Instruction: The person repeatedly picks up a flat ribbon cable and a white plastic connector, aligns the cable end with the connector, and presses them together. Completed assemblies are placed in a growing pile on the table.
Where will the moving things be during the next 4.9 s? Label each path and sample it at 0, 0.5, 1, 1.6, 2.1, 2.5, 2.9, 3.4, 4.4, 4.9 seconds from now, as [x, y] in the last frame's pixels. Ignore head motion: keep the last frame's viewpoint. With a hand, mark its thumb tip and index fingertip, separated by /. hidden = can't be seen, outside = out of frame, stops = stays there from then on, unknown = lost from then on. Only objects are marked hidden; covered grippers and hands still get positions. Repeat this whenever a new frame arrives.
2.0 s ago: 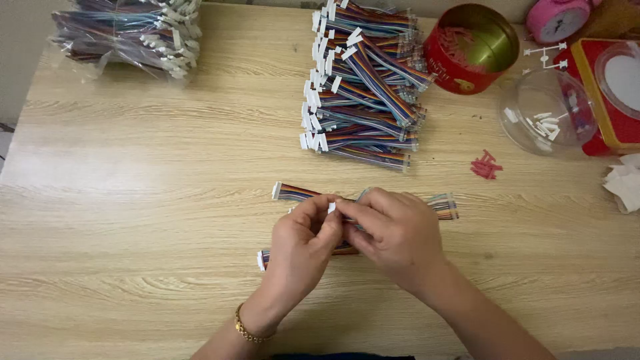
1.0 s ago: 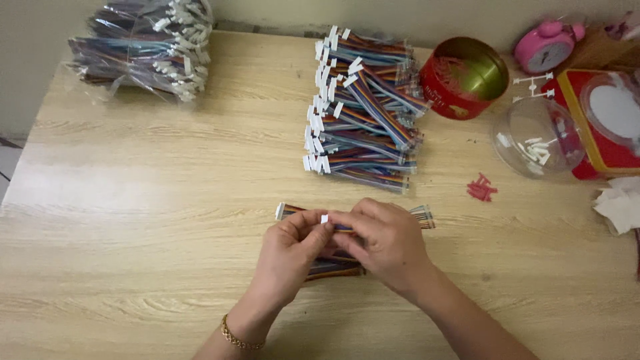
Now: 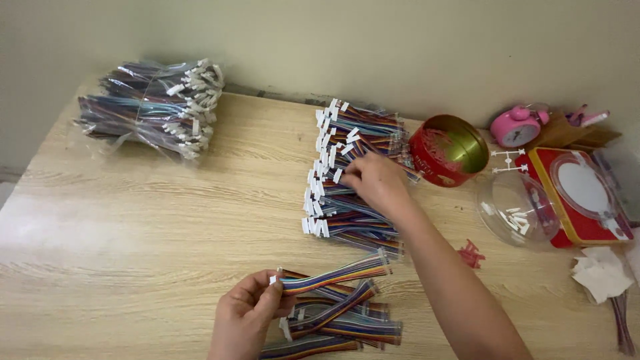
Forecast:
rainbow ribbon cable with white connector: [332, 276] [341, 282] [368, 286] [356, 296] [353, 300] [359, 301] [355, 303] [358, 298] [331, 302] [331, 302]
rainbow ribbon cable with white connector: [370, 193] [390, 166] [387, 357] [396, 325] [394, 332] [398, 331] [394, 331] [396, 328] [443, 273] [520, 284]
left hand: [276, 283]/[283, 278] [282, 289]/[291, 285] [308, 301]/[317, 297] [323, 321]/[331, 311] [326, 327]/[332, 321] [323, 322]/[334, 317] [327, 327]/[336, 320] [322, 312]/[333, 310] [316, 198]/[314, 192] [360, 157]/[361, 151]
right hand: [345, 177]/[352, 171] [374, 152]/[372, 152] [357, 329]/[358, 336] [342, 320]/[357, 321] [342, 332]/[359, 333] [344, 334]/[362, 333] [343, 335]/[355, 332] [344, 328]/[356, 327] [401, 265]/[404, 259] [483, 272]/[484, 270]

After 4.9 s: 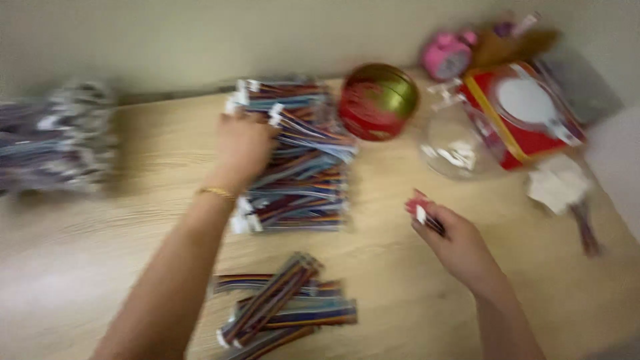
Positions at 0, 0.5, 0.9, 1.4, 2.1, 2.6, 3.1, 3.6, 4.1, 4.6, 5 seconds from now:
rainbow ribbon cable with white connector: [445, 232] [429, 225] [433, 210] [415, 265] [315, 331] [301, 329] [297, 331] [310, 330] [306, 337] [301, 341] [304, 335]
rainbow ribbon cable with white connector: [310, 143] [302, 149] [307, 156] [286, 245] [295, 273] [296, 293] [298, 293] [310, 288] [302, 299] [295, 299] [301, 297]
small red plastic clip: hidden hidden hidden [393, 237] [277, 298] [252, 312] [245, 318] hidden hidden hidden hidden
left hand: [273, 141]/[273, 133] [265, 136]/[260, 129] [264, 152]/[253, 141] [225, 257]/[217, 244] [225, 304]/[233, 294] [238, 316]/[239, 293] [246, 320]/[243, 295] [246, 328]/[250, 308] [249, 334]/[224, 309] [244, 335]/[226, 310] [247, 325]/[227, 307]
right hand: [417, 226]/[419, 222] [395, 208]/[399, 191] [405, 198]/[410, 189] [405, 216]/[395, 219] [275, 328]/[271, 288] [251, 340]/[244, 305] [261, 353]/[238, 320] [274, 357]/[244, 325] [283, 350]/[248, 327] [267, 354]/[237, 328] [266, 342]/[244, 322]

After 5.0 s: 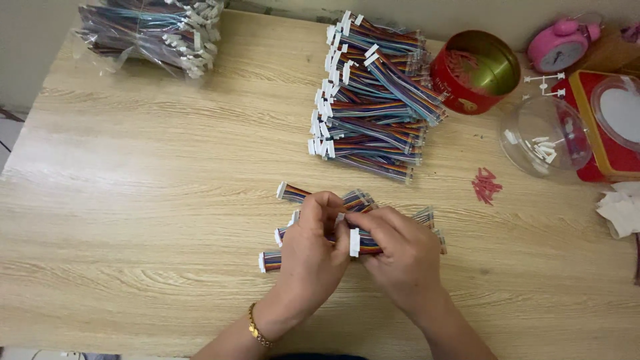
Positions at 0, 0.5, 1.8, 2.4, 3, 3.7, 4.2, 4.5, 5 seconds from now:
rainbow ribbon cable with white connector: [400, 242] [406, 229] [443, 219] [509, 233] [524, 221] [513, 219] [509, 212] [459, 232] [397, 241]
rainbow ribbon cable with white connector: [388, 219] [388, 213] [356, 204] stops
rainbow ribbon cable with white connector: hidden hidden hidden [398, 79] [412, 85] [342, 201] [359, 196] [377, 188] [385, 196]
small red plastic clip: hidden [341, 213] [315, 210] hidden hidden hidden hidden hidden hidden
small red plastic clip: hidden hidden hidden hidden hidden hidden hidden [425, 195] [356, 211]
left hand: [344, 220]/[335, 198] [333, 210]/[339, 198] [308, 215]/[298, 191] [371, 53]/[379, 45] [366, 78]/[357, 70] [301, 191]/[300, 179] [317, 206]/[319, 195] [334, 200]/[333, 188] [332, 202]/[331, 190]
right hand: [358, 240]/[351, 212] [355, 249]/[376, 196] [413, 206]/[415, 205] [478, 219]/[485, 212] [489, 190]/[504, 186] [477, 189]/[487, 181] [481, 190]/[489, 188] [437, 201]/[436, 186] [360, 229]/[351, 203]

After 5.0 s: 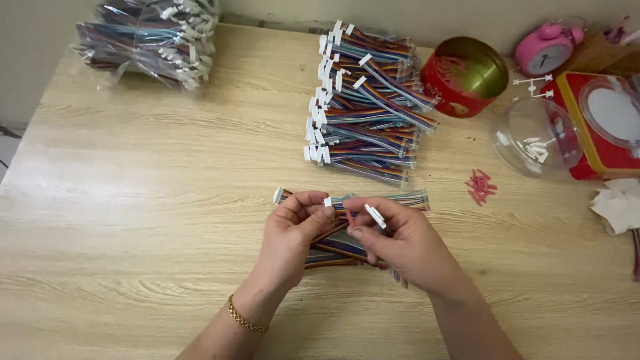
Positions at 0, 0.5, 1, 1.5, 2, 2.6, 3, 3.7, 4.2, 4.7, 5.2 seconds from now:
rainbow ribbon cable with white connector: [390, 246] [389, 237] [391, 236] [402, 241] [394, 241] [396, 241] [402, 241] [407, 237] [408, 238] [416, 239] [407, 241]
rainbow ribbon cable with white connector: [378, 202] [378, 216] [376, 220] [388, 222] [375, 220] [378, 220] [380, 225] [382, 233] stops
small red plastic clip: [350, 217] [342, 216] [337, 219] hidden hidden hidden hidden [346, 228] [352, 231] [356, 237] [350, 239]
left hand: [326, 209]/[326, 198] [336, 219]/[333, 206] [334, 223]/[333, 207] [340, 229]/[336, 205] [341, 225]/[331, 207] [342, 222]/[338, 206] [339, 226]/[342, 213] [337, 234]/[343, 223] [345, 233]/[350, 219] [349, 241]/[353, 229] [342, 240]/[349, 228]
right hand: [354, 235]/[344, 210] [359, 242]/[345, 206] [347, 246]/[342, 212] [362, 255]/[348, 216] [364, 249]/[346, 214] [355, 244]/[351, 216] [349, 247]/[352, 213] [355, 236]/[374, 239] [359, 237]/[376, 243] [362, 243]/[384, 246] [360, 246]/[369, 246]

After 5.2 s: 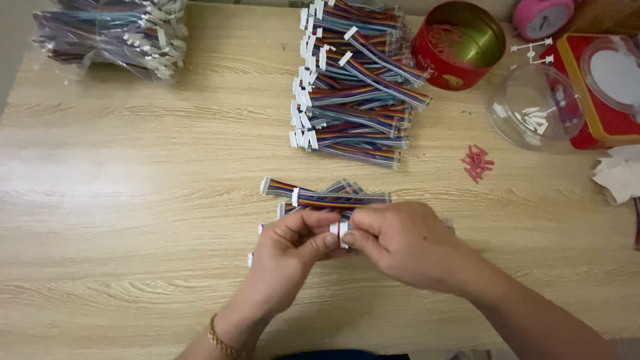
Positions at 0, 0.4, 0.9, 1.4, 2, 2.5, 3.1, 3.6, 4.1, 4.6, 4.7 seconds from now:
rainbow ribbon cable with white connector: [399, 232] [403, 227] [393, 234] [399, 235] [401, 230] [498, 197] [510, 187] [498, 188] [513, 202] [427, 232] [405, 236]
rainbow ribbon cable with white connector: [378, 225] [379, 223] [377, 225] [376, 224] [376, 219] [332, 236] stops
rainbow ribbon cable with white connector: [386, 85] [386, 85] [386, 85] [386, 85] [386, 85] [386, 85] [387, 88] [390, 126] [357, 140] [335, 174] [334, 181]
small red plastic clip: hidden hidden hidden hidden hidden hidden hidden hidden hidden [384, 202] [359, 208]
left hand: [332, 234]/[338, 221] [331, 230]/[336, 218] [331, 230]/[337, 218] [328, 228]/[333, 215] [324, 223]/[332, 210] [300, 147]/[299, 134] [358, 63]/[350, 56] [344, 106]/[338, 101] [317, 122]/[315, 106] [284, 183]/[288, 177] [286, 190]/[289, 185]
right hand: [349, 240]/[359, 239] [349, 235]/[364, 236] [344, 231]/[360, 233] [345, 236]/[362, 238] [353, 233]/[367, 233] [447, 190]/[463, 176] [478, 171]/[487, 164] [463, 174]/[478, 170] [494, 165]/[494, 164] [395, 210]/[388, 186] [372, 219]/[362, 193]

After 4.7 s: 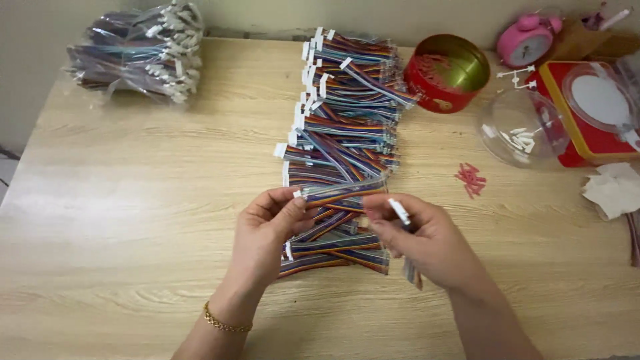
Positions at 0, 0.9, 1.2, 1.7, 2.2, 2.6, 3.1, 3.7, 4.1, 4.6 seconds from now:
rainbow ribbon cable with white connector: [409, 242] [381, 231] [377, 238] [382, 238] [393, 237] [386, 241] [379, 248] [377, 249] [384, 245] [381, 244]
rainbow ribbon cable with white connector: [342, 192] [361, 215] [369, 219] [367, 223] [383, 222] [377, 226] [373, 228] [373, 225] [378, 226] [378, 228]
small red plastic clip: [365, 216] [337, 220] [328, 220] [327, 225] [331, 226] hidden hidden hidden [331, 228] hidden
left hand: [298, 199]/[300, 194] [316, 222]/[315, 209] [324, 225]/[321, 209] [325, 230]/[323, 209] [329, 231]/[333, 217] [331, 231]/[323, 211] [327, 232]/[322, 209] [327, 227]/[314, 219] [331, 230]/[315, 220] [329, 229]/[318, 224]
right hand: [377, 226]/[368, 202] [342, 234]/[332, 206] [346, 242]/[329, 212] [339, 253]/[335, 217] [345, 259]/[336, 220] [344, 252]/[335, 221] [344, 254]/[332, 225] [336, 247]/[336, 221] [346, 256]/[336, 221] [343, 253]/[333, 219]

